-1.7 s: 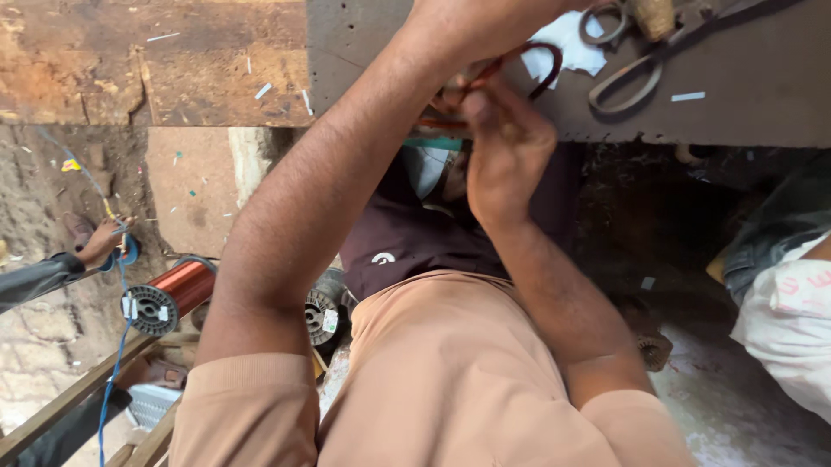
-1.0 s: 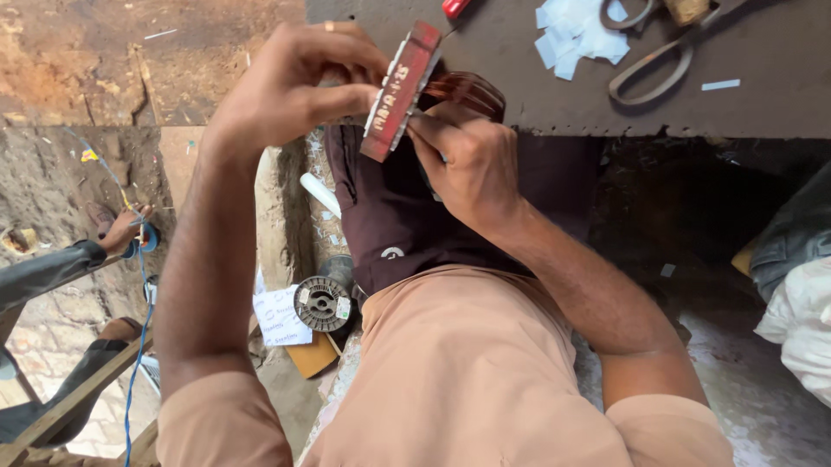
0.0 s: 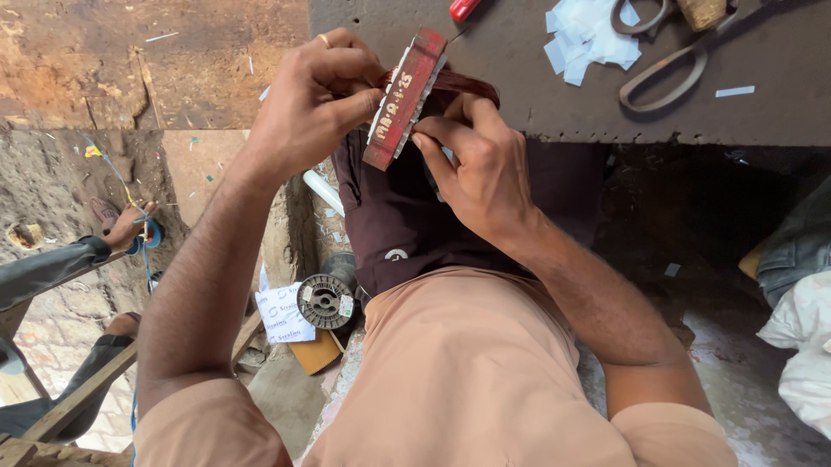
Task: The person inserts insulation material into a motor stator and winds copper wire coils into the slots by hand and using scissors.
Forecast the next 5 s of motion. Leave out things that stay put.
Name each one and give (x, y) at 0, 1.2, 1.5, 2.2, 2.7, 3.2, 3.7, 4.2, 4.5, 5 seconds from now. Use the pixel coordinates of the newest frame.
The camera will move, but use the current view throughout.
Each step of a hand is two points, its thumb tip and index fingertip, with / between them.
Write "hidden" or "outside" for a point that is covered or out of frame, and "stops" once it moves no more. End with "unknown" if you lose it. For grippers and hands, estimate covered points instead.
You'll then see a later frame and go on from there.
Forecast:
copper wire coil: (448, 86) (432, 77) (432, 77) (427, 69) (423, 71) (429, 75) (427, 87) (435, 121) (426, 117) (433, 117)
left hand: (377, 99)/(381, 88) (361, 91)/(359, 87) (371, 79)/(362, 75) (383, 84)/(384, 56) (380, 84)/(384, 62) (366, 84)/(381, 65) (353, 96)/(355, 89) (382, 86)/(393, 71) (376, 87)/(396, 65) (364, 87)/(394, 70)
right hand: (415, 138)/(421, 122) (413, 142)/(425, 124) (416, 141)/(420, 131) (418, 127)/(424, 132) (423, 137)/(414, 124) (424, 151)/(419, 111) (462, 113)/(481, 59) (477, 119)/(477, 98) (433, 91)/(436, 84) (460, 96)/(457, 88)

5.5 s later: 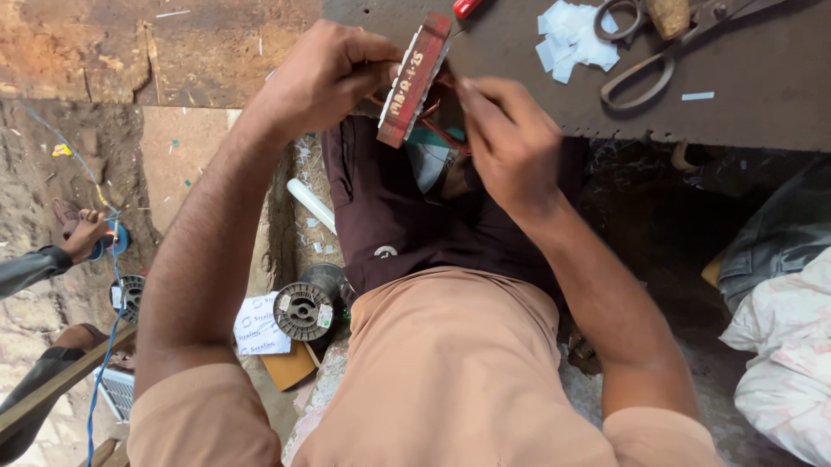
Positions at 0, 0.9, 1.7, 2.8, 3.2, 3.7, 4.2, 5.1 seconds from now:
red motor stator core: (414, 80) (412, 79) (410, 84) (403, 84) (409, 86) (404, 87) (406, 92) (388, 106)
copper wire coil: (438, 108) (431, 107) (431, 111) (450, 121) (447, 127) (430, 108) (461, 130) (464, 100)
left hand: (396, 72)/(402, 69) (398, 74)/(406, 57) (385, 66)/(396, 53) (391, 58)/(426, 23) (385, 68)/(392, 56) (382, 65)/(394, 62) (405, 81)/(432, 42) (422, 72)/(407, 23)
right hand: (463, 96)/(464, 85) (448, 90)/(439, 70) (444, 86)/(449, 79) (486, 109)/(485, 99) (481, 126)/(484, 113) (438, 141)/(431, 132) (501, 160)/(493, 147) (545, 162)/(533, 136)

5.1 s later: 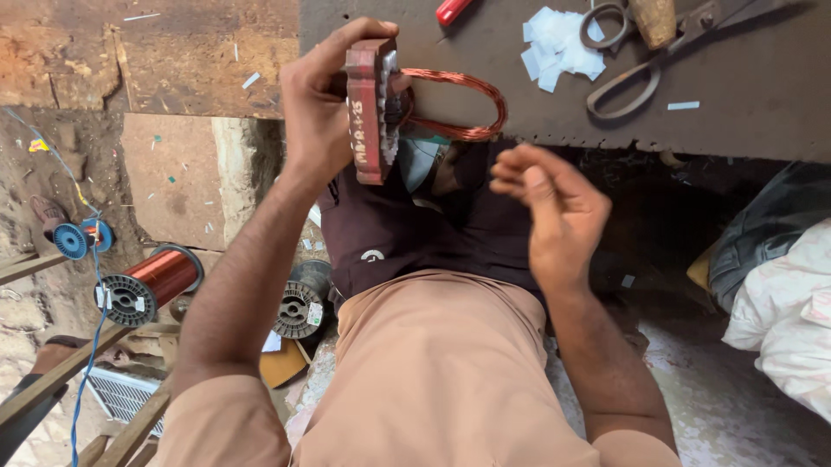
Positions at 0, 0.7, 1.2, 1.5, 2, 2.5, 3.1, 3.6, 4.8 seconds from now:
red motor stator core: (371, 110) (396, 99) (410, 87) (402, 92) (402, 92) (408, 96) (406, 100) stops
copper wire coil: (448, 104) (416, 119) (415, 104) (415, 94) (421, 94) (426, 94) (399, 67) stops
left hand: (405, 76)/(389, 27) (410, 84)/(439, 47) (420, 70)/outside (375, 77)/(358, 71) (389, 83)/(397, 78) (395, 102)/(401, 93) (402, 103)/(403, 91) (401, 107)/(397, 93) (382, 98)/(394, 83)
right hand: (529, 166)/(518, 140) (433, 168)/(423, 165) (415, 132)/(417, 118) (419, 137)/(418, 122) (414, 124)/(412, 103) (421, 126)/(424, 112) (417, 128)/(424, 113) (415, 126)/(423, 116) (412, 129)/(419, 109)

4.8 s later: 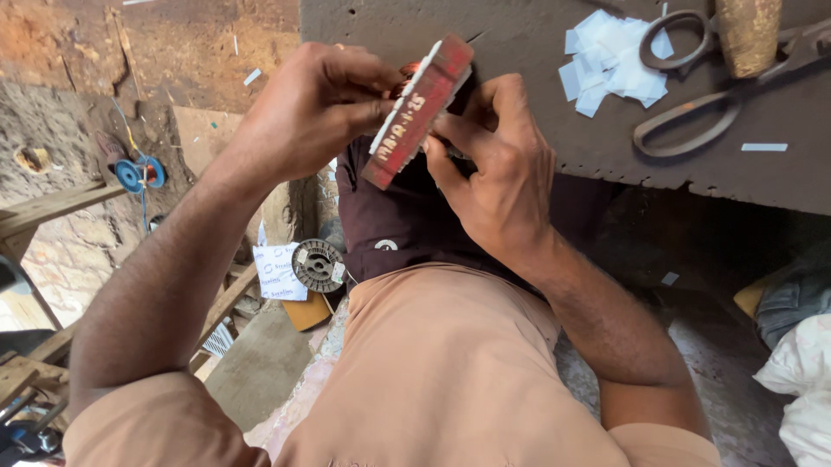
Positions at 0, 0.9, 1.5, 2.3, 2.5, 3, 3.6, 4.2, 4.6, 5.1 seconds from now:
red motor stator core: (417, 112) (401, 120) (409, 117) (415, 127) (421, 123) (417, 119) (415, 120) (425, 121) stops
copper wire coil: (409, 74) (382, 95) (383, 98) (397, 110) (403, 104) (425, 125) (421, 130) (419, 119) stops
small white insulation piece: hidden hidden hidden hidden hidden hidden (547, 78) (482, 221) (472, 242) (431, 150)
left hand: (396, 107)/(411, 89) (379, 108)/(371, 104) (386, 110)/(380, 96) (418, 116)/(437, 63) (418, 117)/(440, 60) (418, 132)/(438, 59) (395, 107)/(386, 29) (462, 228)/(465, 192) (459, 248)/(464, 232) (303, 106)/(308, 102)
right hand: (425, 146)/(434, 125) (418, 149)/(435, 129) (421, 160)/(439, 133) (434, 156)/(430, 157) (435, 153)/(426, 156) (538, 149)/(529, 135) (509, 149)/(557, 94) (496, 221)/(501, 211) (478, 245)/(485, 235) (441, 156)/(444, 146)

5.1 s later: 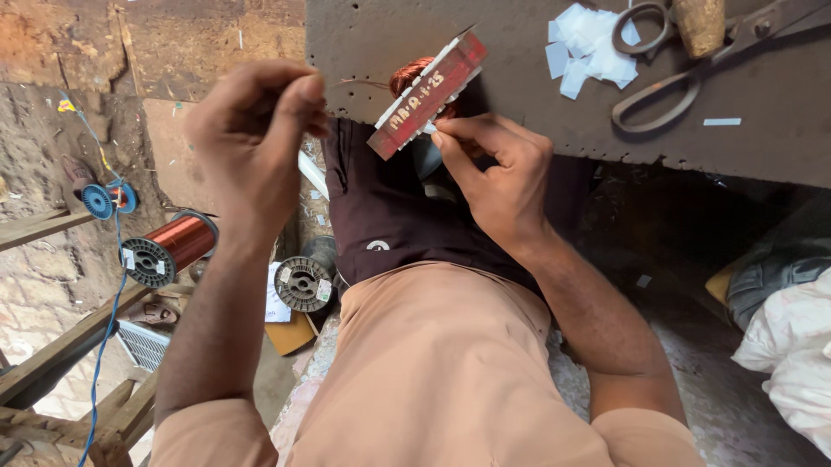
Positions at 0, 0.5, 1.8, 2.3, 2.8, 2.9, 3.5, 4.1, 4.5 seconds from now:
red motor stator core: (427, 95) (421, 102) (413, 91) (415, 92) (410, 92) (409, 92) (403, 88) stops
copper wire coil: (418, 86) (408, 78) (399, 69) (404, 73) (406, 83) (406, 83) (428, 92) (431, 80) (429, 88)
small white insulation piece: (430, 127) (419, 134) (412, 124) (418, 119) (413, 118) (412, 118) hidden hidden hidden
left hand: (313, 78)/(316, 76) (404, 95)/(399, 59) (414, 93)/(405, 58) (405, 73)/(408, 56) (392, 80)/(410, 56) (397, 82)/(414, 53) (375, 92)/outside (381, 67)/outside (363, 70)/outside
right hand: (439, 132)/(442, 123) (429, 130)/(435, 126) (415, 136)/(426, 118) (420, 128)/(420, 124) (420, 130)/(412, 119) (418, 133)/(414, 118) (421, 112)/(454, 63) (439, 79)/(447, 60) (432, 100)/(434, 80)

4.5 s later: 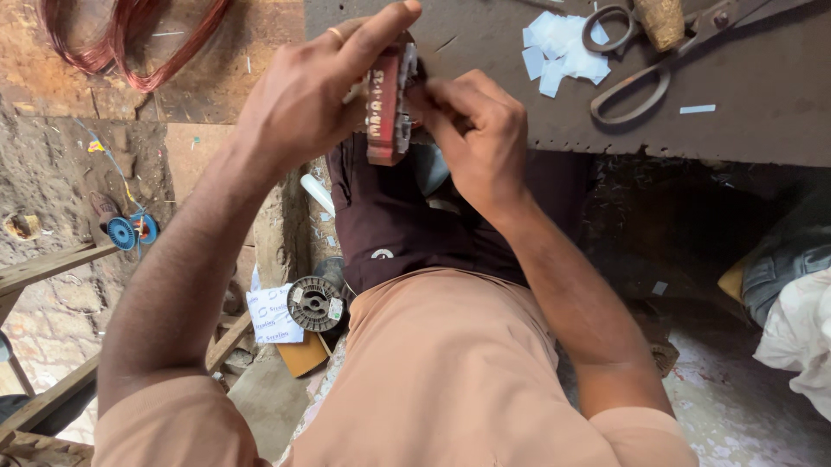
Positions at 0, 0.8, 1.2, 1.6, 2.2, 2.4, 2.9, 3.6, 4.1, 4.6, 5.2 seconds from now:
left hand: (356, 88)/(393, 9) (362, 73)/(387, 17) (374, 72)/(389, 28) (373, 74)/(394, 8) (375, 62)/(379, 46) (383, 74)/(397, 82) (391, 63)/(396, 90) (399, 72)/(399, 95) (396, 86)/(398, 91) (395, 91)/(378, 68) (387, 94)/(396, 68)
right hand: (420, 111)/(421, 92) (411, 98)/(417, 73) (422, 84)/(416, 74) (425, 124)/(436, 21) (413, 113)/(456, 38) (426, 87)/(441, 56) (411, 125)/(428, 133) (416, 129)/(425, 103) (456, 116)/(430, 99) (436, 103)/(430, 84) (429, 78)/(432, 66)

